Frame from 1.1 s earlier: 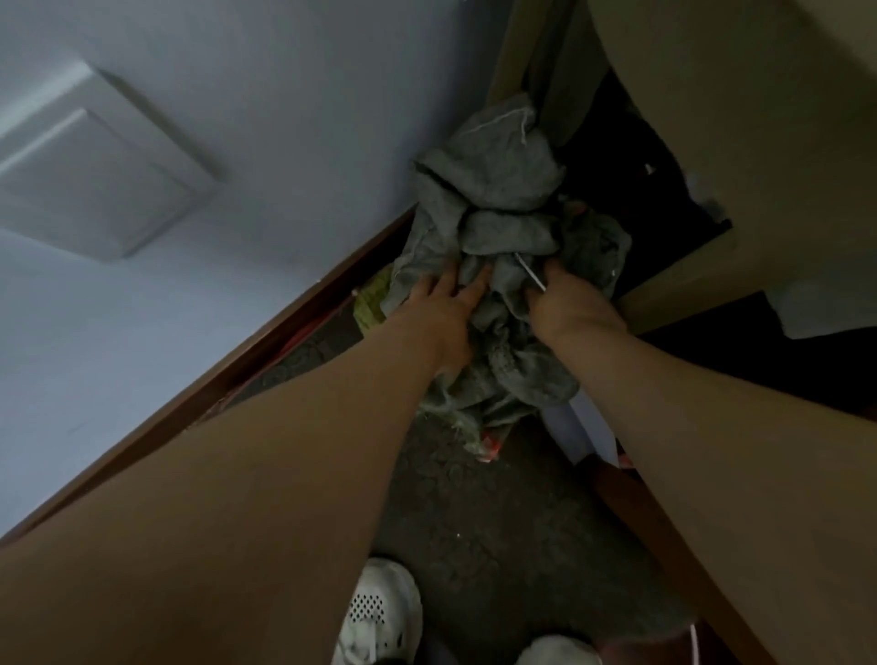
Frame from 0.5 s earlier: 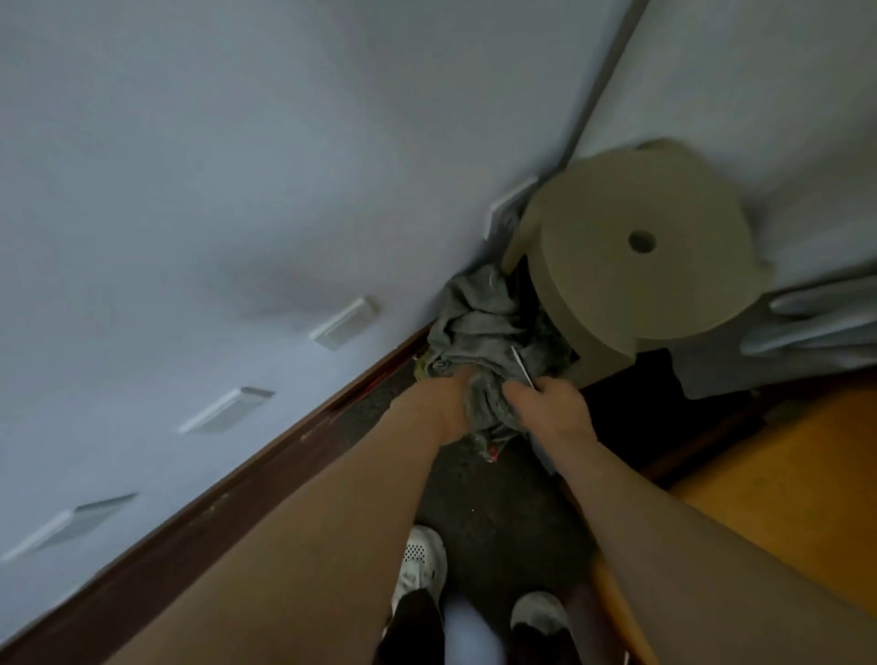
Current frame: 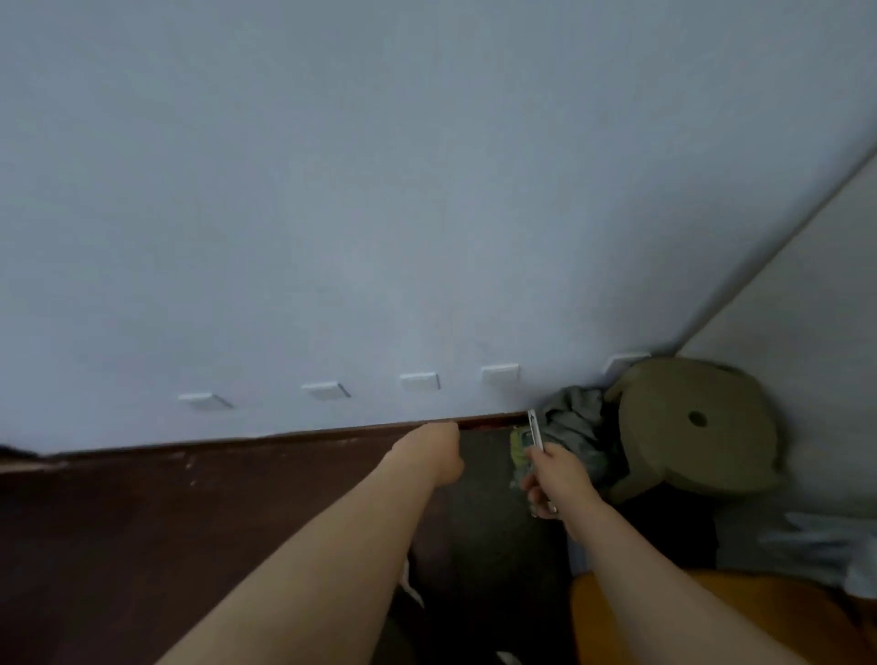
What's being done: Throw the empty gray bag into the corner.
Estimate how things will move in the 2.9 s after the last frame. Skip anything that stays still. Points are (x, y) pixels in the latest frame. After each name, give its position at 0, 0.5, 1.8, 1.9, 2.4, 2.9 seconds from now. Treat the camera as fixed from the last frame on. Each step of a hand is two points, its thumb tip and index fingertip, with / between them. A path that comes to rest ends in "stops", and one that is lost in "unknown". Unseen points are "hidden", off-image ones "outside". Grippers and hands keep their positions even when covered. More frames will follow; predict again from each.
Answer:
slim silver utility knife: (537, 439) (127, 511) outside outside outside outside
left hand: (454, 458)/(453, 439) outside unknown
right hand: (533, 455)/(522, 459) (138, 536)/(119, 538) outside outside outside outside

